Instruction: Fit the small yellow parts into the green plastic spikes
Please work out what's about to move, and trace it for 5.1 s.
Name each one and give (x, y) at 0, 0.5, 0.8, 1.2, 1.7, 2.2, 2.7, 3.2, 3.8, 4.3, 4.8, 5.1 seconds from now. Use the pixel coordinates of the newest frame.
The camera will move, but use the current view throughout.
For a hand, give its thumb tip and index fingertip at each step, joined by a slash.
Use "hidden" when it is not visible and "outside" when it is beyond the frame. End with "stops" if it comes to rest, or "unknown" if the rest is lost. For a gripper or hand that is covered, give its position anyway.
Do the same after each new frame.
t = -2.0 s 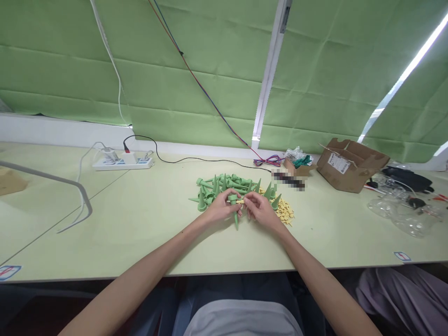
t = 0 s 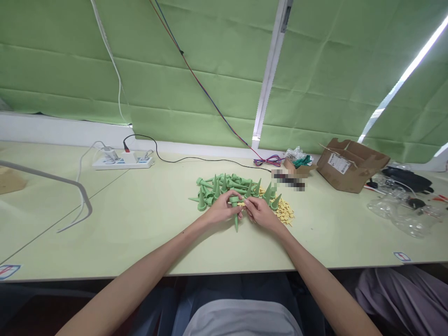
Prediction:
green plastic spike: (236, 211) (235, 210) (235, 211) (236, 212) (236, 211) (236, 212) (236, 213) (236, 214) (237, 213) (237, 212) (231, 200) (233, 197)
small yellow part: (242, 204) (240, 203) (239, 204) (240, 205) (240, 204) (240, 205) (241, 206) (243, 207) (243, 208) (242, 205) (236, 195) (236, 191)
left hand: (249, 207)/(243, 200) (248, 206)/(243, 200) (248, 207)/(243, 200) (248, 207)/(244, 201) (247, 208)/(244, 201) (248, 208)/(244, 201) (247, 208)/(245, 203) (248, 210)/(246, 204) (248, 211)/(246, 204) (246, 208)/(244, 202) (242, 197)/(235, 194) (241, 193)/(234, 193)
right hand: (244, 200)/(249, 212) (243, 201)/(243, 207) (243, 202)/(243, 209) (243, 202)/(248, 213) (243, 200)/(247, 213) (243, 202)/(248, 214) (243, 201)/(250, 212) (242, 201)/(251, 212) (242, 202)/(251, 212) (243, 198)/(250, 212) (237, 209)/(240, 217) (243, 199)/(247, 202)

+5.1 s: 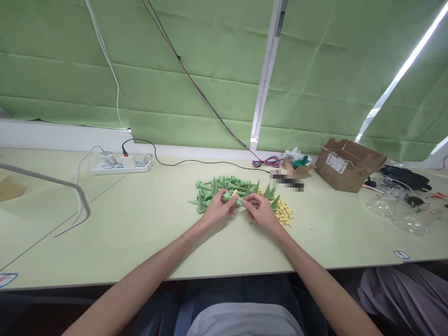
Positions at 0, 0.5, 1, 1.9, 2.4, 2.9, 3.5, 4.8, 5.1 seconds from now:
green plastic spike: (232, 200) (245, 200) (243, 207) (244, 201) (266, 199) (265, 200) (263, 201) hidden hidden
small yellow part: (234, 193) (246, 193) hidden hidden hidden hidden hidden hidden hidden
green plastic spike: hidden hidden hidden hidden (238, 201) (238, 201) (238, 201) (244, 208) (242, 204)
left hand: (240, 195)/(233, 196) (241, 196)/(239, 209) (239, 206)/(240, 203) (243, 217)/(243, 219) (243, 222)/(244, 226) (243, 223)/(244, 226) (242, 220)/(241, 225) (246, 216)/(242, 217) (243, 211)/(237, 217)
right hand: (242, 201)/(246, 204) (254, 193)/(254, 195) (247, 198)/(249, 204) (246, 199)/(244, 200) (267, 193)/(269, 187) (267, 193)/(268, 189) (266, 192)/(264, 193) (249, 202)/(247, 204) (251, 201)/(248, 203)

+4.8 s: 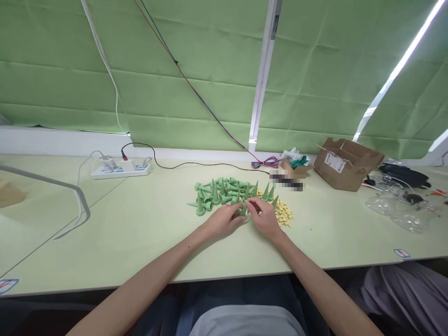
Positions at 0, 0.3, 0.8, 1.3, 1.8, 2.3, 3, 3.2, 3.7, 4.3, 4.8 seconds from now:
right hand: (248, 203)/(246, 205) (250, 202)/(246, 204) (248, 206)/(245, 210) (261, 204)/(256, 197) (261, 205)/(257, 199) (260, 205)/(256, 197) (263, 202)/(256, 194) (264, 203)/(258, 191) (264, 203)/(257, 192) (262, 204)/(257, 196) (263, 205)/(259, 198)

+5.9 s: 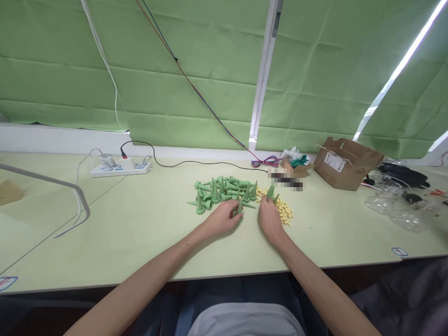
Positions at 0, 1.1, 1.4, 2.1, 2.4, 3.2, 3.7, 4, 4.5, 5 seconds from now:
left hand: (242, 214)/(241, 215) (239, 205)/(239, 206) (238, 205)/(239, 205) (238, 204)/(238, 205) (238, 206)/(239, 205) stops
right hand: (269, 208)/(262, 202) (244, 207)/(242, 209) (242, 210)/(240, 210) (243, 210)/(240, 212) (243, 211)/(239, 212) (242, 211)/(238, 213) (242, 211)/(240, 214) (243, 210)/(241, 213) (242, 206)/(243, 208) (243, 207)/(243, 212)

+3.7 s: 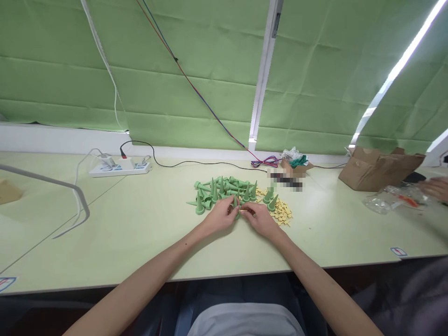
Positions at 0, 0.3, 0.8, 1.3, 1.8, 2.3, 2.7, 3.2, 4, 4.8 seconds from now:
left hand: (240, 207)/(240, 209) (241, 208)/(241, 210) (241, 203)/(241, 205) (241, 206)/(241, 207) (242, 209)/(244, 211) (236, 197)/(237, 203) (241, 200)/(236, 208) (244, 201)/(234, 205) (243, 204)/(234, 207) (246, 208)/(235, 201)
right hand: (242, 211)/(239, 214) (243, 210)/(241, 213) (242, 206)/(243, 208) (242, 207)/(243, 212) (242, 205)/(247, 215) (247, 200)/(248, 207) (246, 200)/(247, 207) stops

